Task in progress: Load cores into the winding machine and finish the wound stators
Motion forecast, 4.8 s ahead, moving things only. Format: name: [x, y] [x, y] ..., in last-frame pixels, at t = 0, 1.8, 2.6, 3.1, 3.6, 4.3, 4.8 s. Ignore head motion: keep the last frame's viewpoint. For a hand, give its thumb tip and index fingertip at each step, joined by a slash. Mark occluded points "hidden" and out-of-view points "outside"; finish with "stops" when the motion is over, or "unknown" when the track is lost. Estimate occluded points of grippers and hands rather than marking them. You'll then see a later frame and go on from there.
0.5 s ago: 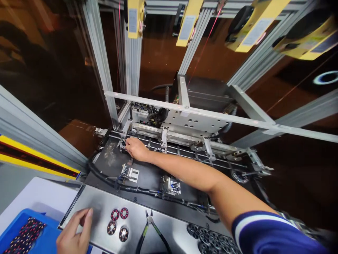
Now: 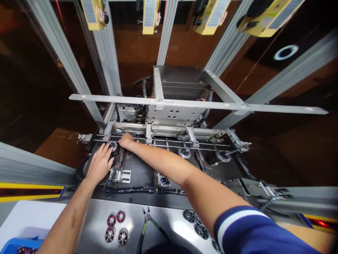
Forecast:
round metal stator core: [223, 156] [223, 156] [223, 156] [223, 156] hidden hidden [222, 148]
left hand: [112, 157]/[113, 148] [147, 161]/[150, 148] [146, 161]/[147, 149] [149, 160]/[150, 145] [197, 171]/[192, 158] [194, 166]/[192, 151] [225, 168]/[231, 155]
right hand: [115, 141]/[118, 139] [149, 135]/[150, 134] [194, 150]/[198, 152] [190, 151]/[190, 149] [188, 140]/[188, 138] [210, 149]/[211, 149] [230, 148]/[229, 146]

